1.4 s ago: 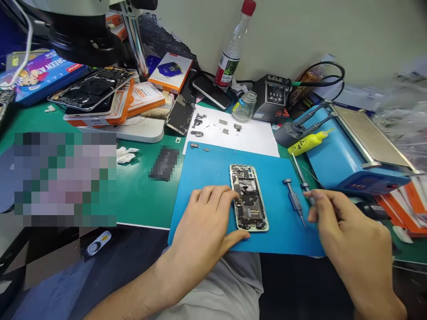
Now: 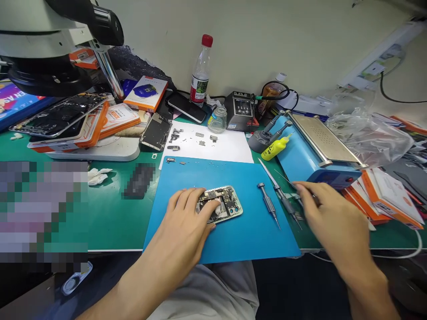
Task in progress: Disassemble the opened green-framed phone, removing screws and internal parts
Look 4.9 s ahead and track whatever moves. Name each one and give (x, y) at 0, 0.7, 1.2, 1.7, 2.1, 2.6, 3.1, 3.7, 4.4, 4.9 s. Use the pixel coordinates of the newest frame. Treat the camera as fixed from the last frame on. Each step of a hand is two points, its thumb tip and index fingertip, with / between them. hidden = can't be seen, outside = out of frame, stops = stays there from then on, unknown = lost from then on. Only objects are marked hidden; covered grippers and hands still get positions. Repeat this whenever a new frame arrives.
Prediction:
gray precision screwdriver: (288, 207) (288, 207) (288, 207) (288, 207) (288, 207) (311, 211) (307, 200) (250, 194) (243, 189) (245, 191)
dark gray precision screwdriver: (308, 203) (308, 208) (279, 195) (292, 202) (285, 210) (280, 203) (280, 203) hidden hidden hidden
left hand: (207, 215)/(218, 203) (201, 217)/(227, 218) (201, 218)/(227, 217) (202, 218)/(229, 217) (205, 217)/(228, 217) (204, 217)/(229, 217) (199, 221)/(231, 214) (214, 217)/(232, 216) stops
right hand: (292, 187)/(287, 187) (297, 207)/(292, 200) (280, 192)/(278, 178) (282, 200)/(280, 196) (280, 208)/(276, 201) (307, 203)/(303, 203) (310, 191)/(306, 189) (244, 193)/(259, 177) (239, 192)/(244, 171) (246, 196)/(254, 171)

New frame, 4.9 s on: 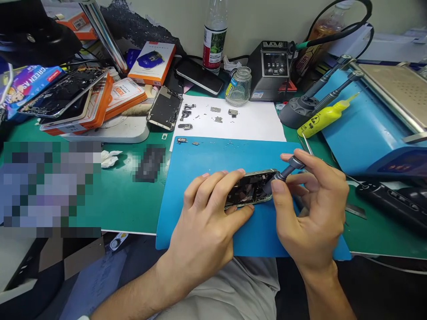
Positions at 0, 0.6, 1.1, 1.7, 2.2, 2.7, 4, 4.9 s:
gray precision screwdriver: (280, 179) (287, 192) (294, 184) (290, 179) (290, 181) (292, 194) (289, 177) (294, 179)
left hand: (232, 209)/(254, 208) (250, 211)/(252, 207) (245, 210)/(253, 208) (250, 212)/(254, 209) stops
right hand: (280, 185)/(298, 150) (278, 193)/(312, 162) (287, 182)/(314, 158) (289, 188)/(310, 154) (274, 189)/(311, 158) (282, 197)/(328, 167) (289, 180)/(308, 146) (291, 185)/(316, 152)

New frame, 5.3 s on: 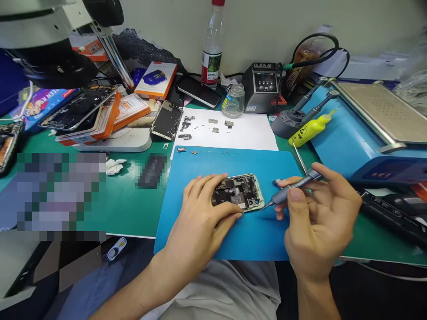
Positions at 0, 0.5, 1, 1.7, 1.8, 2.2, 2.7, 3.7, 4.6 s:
opened green-framed phone: (234, 195) (233, 198) (237, 203) (237, 203) (237, 203) (237, 203) (233, 201) (235, 200) (232, 202)
gray precision screwdriver: (291, 189) (297, 199) (351, 204) (356, 203) (353, 202) (342, 198) (289, 190) (285, 192) (340, 196)
left hand: (236, 209)/(240, 211) (249, 209)/(252, 211) (237, 129)/(233, 127) (239, 135)/(239, 124) (241, 133)/(240, 122) (248, 153)/(242, 148) (235, 218)/(237, 190) (249, 208)/(250, 198) (258, 224)/(246, 226)
right hand: (290, 188)/(314, 163) (284, 201)/(314, 177) (330, 195)/(363, 175) (336, 196)/(357, 174) (337, 196)/(357, 174) (326, 190)/(361, 169) (275, 189)/(301, 163) (272, 192)/(298, 164) (328, 184)/(317, 172)

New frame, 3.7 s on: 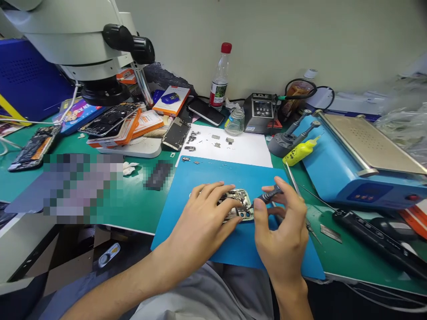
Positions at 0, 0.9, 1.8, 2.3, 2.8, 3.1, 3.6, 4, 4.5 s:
opened green-framed phone: (225, 205) (222, 206) (217, 204) (216, 204) (216, 203) (215, 202) (215, 204) stops
gray precision screwdriver: (263, 199) (315, 210) (320, 212) stops
dark gray precision screwdriver: hidden (297, 214) (257, 195) (254, 193) (244, 196) (247, 193) (244, 199) (250, 195) (254, 195)
left hand: (237, 214)/(239, 206) (244, 229)/(233, 231) (240, 228)/(231, 230) (239, 227)/(232, 228) (239, 226)/(231, 228) (239, 226)/(233, 227) (239, 227)/(232, 228) (226, 204)/(222, 216) (218, 199)/(216, 212)
right hand: (257, 201)/(274, 177) (308, 200)/(300, 188) (252, 193)/(263, 172) (250, 193)/(261, 171) (239, 197)/(246, 174) (241, 196)/(246, 174) (246, 198)/(249, 174) (252, 198)/(258, 172) (249, 197)/(266, 173)

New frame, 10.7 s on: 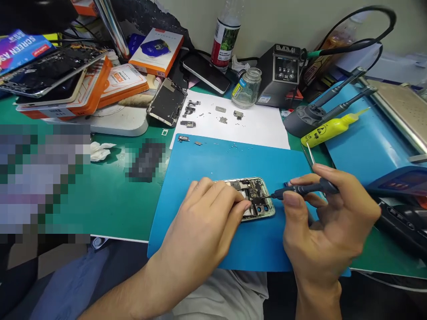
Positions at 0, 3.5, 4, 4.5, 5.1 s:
dark gray precision screwdriver: (302, 189) hidden hidden (320, 204) (286, 215)
left hand: (242, 200)/(241, 214) (245, 204)/(241, 215) (242, 203)/(247, 208) (249, 211)/(252, 216) (237, 198)/(246, 208)

